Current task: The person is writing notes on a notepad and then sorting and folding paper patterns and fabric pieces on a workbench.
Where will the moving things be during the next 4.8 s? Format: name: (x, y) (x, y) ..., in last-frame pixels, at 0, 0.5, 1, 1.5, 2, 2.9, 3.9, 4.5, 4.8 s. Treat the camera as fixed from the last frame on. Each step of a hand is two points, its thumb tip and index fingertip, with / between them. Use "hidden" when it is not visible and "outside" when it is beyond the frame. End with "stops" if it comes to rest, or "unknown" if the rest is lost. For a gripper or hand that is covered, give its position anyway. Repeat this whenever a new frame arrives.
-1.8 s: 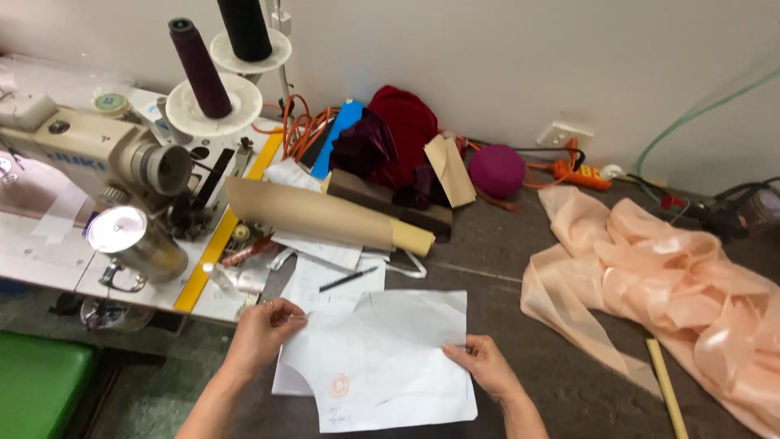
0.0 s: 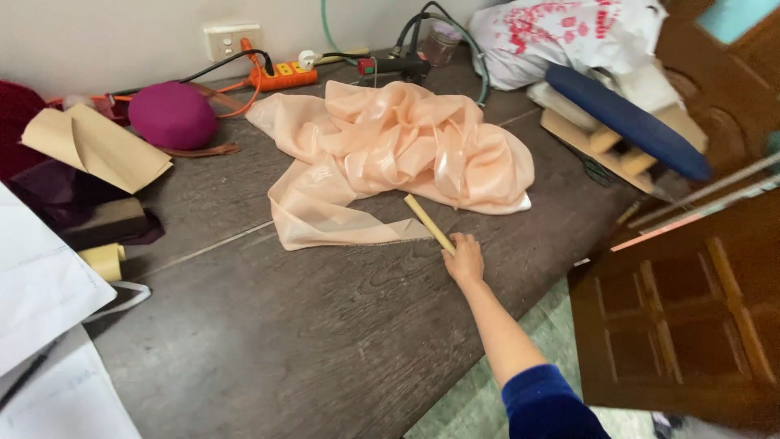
white paper bodice pattern: (30, 280) (30, 280) (30, 280) (30, 280) (30, 280) (30, 280) outside (20, 411) outside
small tightly rolled yellow paper pattern: (436, 232) (377, 292) (366, 326) (368, 327) (365, 329) (362, 335) outside outside outside
left hand: (82, 388)/(49, 352) (363, 311)/(341, 297) (351, 320)/(338, 310) (361, 321)/(349, 312) (353, 325)/(340, 314) (328, 348)/(308, 330) outside outside outside
right hand: (445, 253)/(451, 240) (383, 314)/(376, 301) (355, 339)/(358, 340) (357, 339)/(356, 327) (361, 316)/(361, 309) (370, 305)/(367, 301) (126, 319)/(141, 293) (154, 329)/(162, 336) (192, 364)/(194, 363)

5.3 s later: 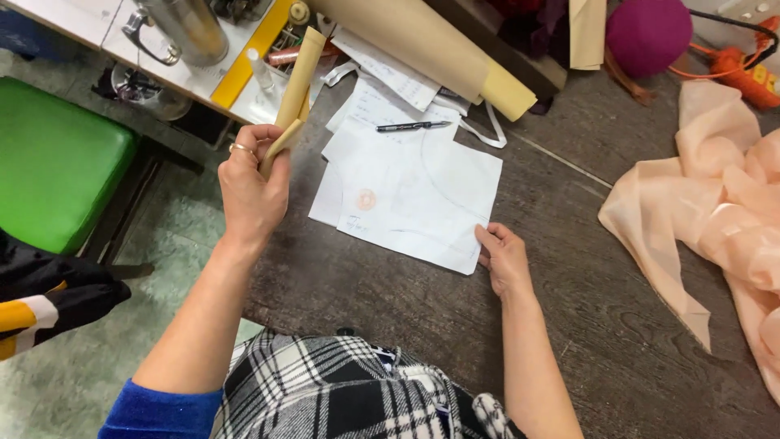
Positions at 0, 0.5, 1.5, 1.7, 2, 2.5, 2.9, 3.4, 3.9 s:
white paper bodice pattern: (412, 198) (411, 198) (425, 150) stops
small tightly rolled yellow paper pattern: (290, 107) (300, 112) (414, 213) (405, 210) (368, 240) stops
brown paper bundle of patterns: (420, 43) (420, 43) (403, 20) (413, 1) (406, 22) outside (413, 9) (403, 58) (416, 97)
long dark wooden block: (506, 46) (506, 46) (506, 46) (506, 46) (506, 46) (481, 31) (484, 35) (487, 19) (508, 41)
left hand: (283, 154)/(282, 137) (290, 158)/(289, 142) (388, 224)/(393, 213) (372, 213)/(378, 204) (395, 151)/(395, 133) outside/(400, 40) (429, 10)/(401, 39) (377, 67)/(375, 54) (380, 107)/(391, 88)
right hand: (477, 227)/(477, 229) (477, 228)/(476, 232) (467, 95)/(468, 33) (474, 85)/(477, 48) (462, 95)/(475, 48) (489, 46)/(498, 15) (482, 48)/(501, 17) (488, 44)/(509, 17) (529, 43)/(506, 39)

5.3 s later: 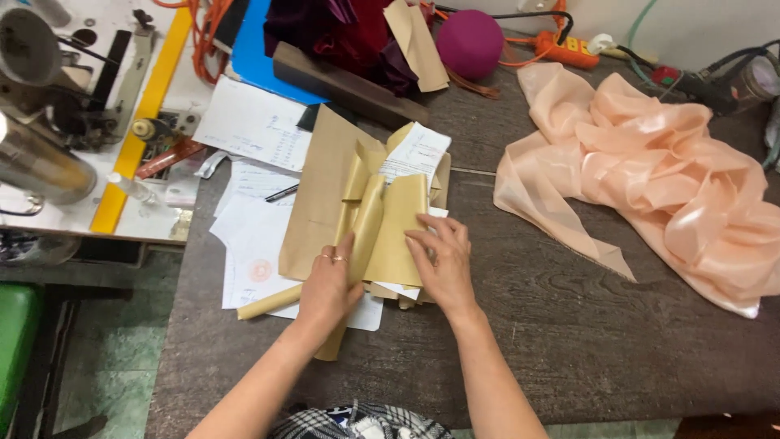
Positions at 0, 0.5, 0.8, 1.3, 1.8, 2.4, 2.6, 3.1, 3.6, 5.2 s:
white paper bodice pattern: (258, 254) (258, 254) (258, 254) (258, 254) (258, 254) (258, 254) (258, 254) (258, 254) (258, 254) (240, 168)
small tightly rolled yellow paper pattern: (283, 299) (283, 299) (283, 299) (283, 299) (283, 299) (283, 299) (283, 299) (283, 299) (282, 299) (230, 305)
brown paper bundle of patterns: (360, 213) (362, 221) (362, 221) (362, 221) (362, 221) (362, 221) (383, 212) (389, 215) (394, 219) (287, 118)
curled yellow paper sleeve pattern: (356, 250) (340, 266) (360, 256) (359, 255) (368, 247) (531, 286) (533, 220) stops
left hand: (358, 289)/(346, 233) (332, 239)/(359, 241) (351, 259)/(342, 239) (363, 269)/(330, 228) (299, 247)/(306, 223) (283, 232)/(266, 219) (309, 217)/(289, 208) (393, 266)/(387, 238) (330, 288)/(324, 261) (319, 310)/(318, 300)
right hand: (411, 241)/(407, 232) (336, 269)/(349, 238) (362, 256)/(375, 222) (364, 262)/(381, 216) (368, 248)/(396, 218) (547, 252)/(575, 243) (490, 235)/(494, 233) (407, 229)/(408, 233) (409, 246)/(419, 237) (341, 134)/(341, 128)

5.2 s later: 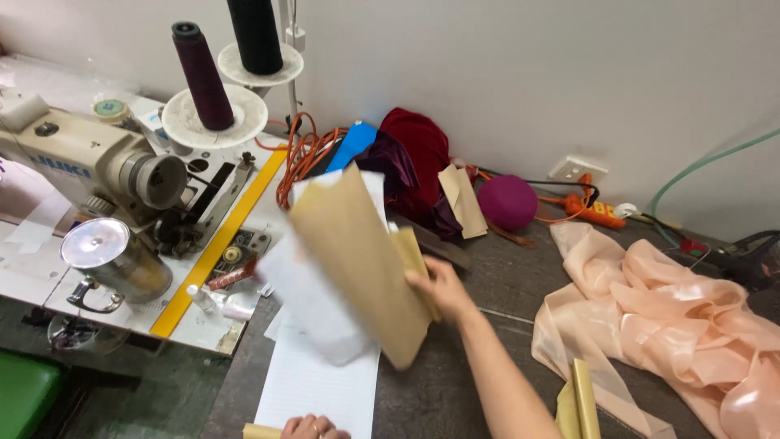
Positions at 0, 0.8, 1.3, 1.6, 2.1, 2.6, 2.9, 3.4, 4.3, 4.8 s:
white paper bodice pattern: (314, 299) (356, 311) stops
small tightly rolled yellow paper pattern: (268, 433) (357, 256) (357, 255) (359, 257) (357, 258) (358, 257) (357, 256) (353, 249) stops
curled yellow paper sleeve pattern: (578, 405) (578, 405) (578, 405) (578, 405) (578, 405) (578, 405) (578, 405) outside outside outside
long dark wooden block: (433, 245) (393, 220) (398, 220) (407, 228) (411, 223) (383, 229) (377, 234) (382, 241) stops
sheer peach fabric: (664, 329) (664, 329) (664, 329) (664, 329) (664, 329) (664, 329) (664, 329) (664, 329) (697, 352) outside
left hand: outside/(348, 435) (361, 265)/(370, 258) (365, 262)/(372, 253) (365, 264)/(372, 254) (364, 264)/(372, 253) (368, 264)/(368, 251) (366, 266)/(362, 247) (401, 325)/(404, 298) outside/(518, 430) outside
right hand: (404, 277)/(400, 268) (428, 242)/(423, 227) (414, 249)/(421, 229) (431, 255)/(430, 238) (430, 248)/(437, 231) (409, 251)/(415, 230) (405, 256)/(413, 230) (608, 408)/(610, 401) (604, 328)/(598, 312) (723, 392)/(723, 375)

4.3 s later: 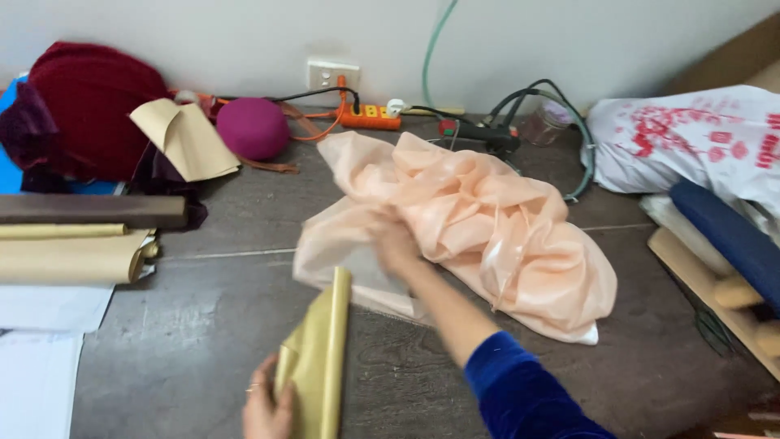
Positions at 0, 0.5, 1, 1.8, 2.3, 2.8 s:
curled yellow paper sleeve pattern: (314, 363) (261, 395) (248, 398) (205, 389) (200, 380) (254, 365)
sheer peach fabric: (463, 226) (523, 238) (506, 244) stops
left hand: (287, 389)/(273, 360) (249, 412)/(235, 377) (241, 427)/(237, 382) (211, 428)/(223, 396) outside/(263, 414) (259, 430)/(256, 390)
right hand: (375, 231)/(374, 217) (479, 254)/(480, 239) (273, 395)/(270, 361) (437, 303)/(450, 293) (191, 398)/(221, 359) (295, 353)/(305, 320)

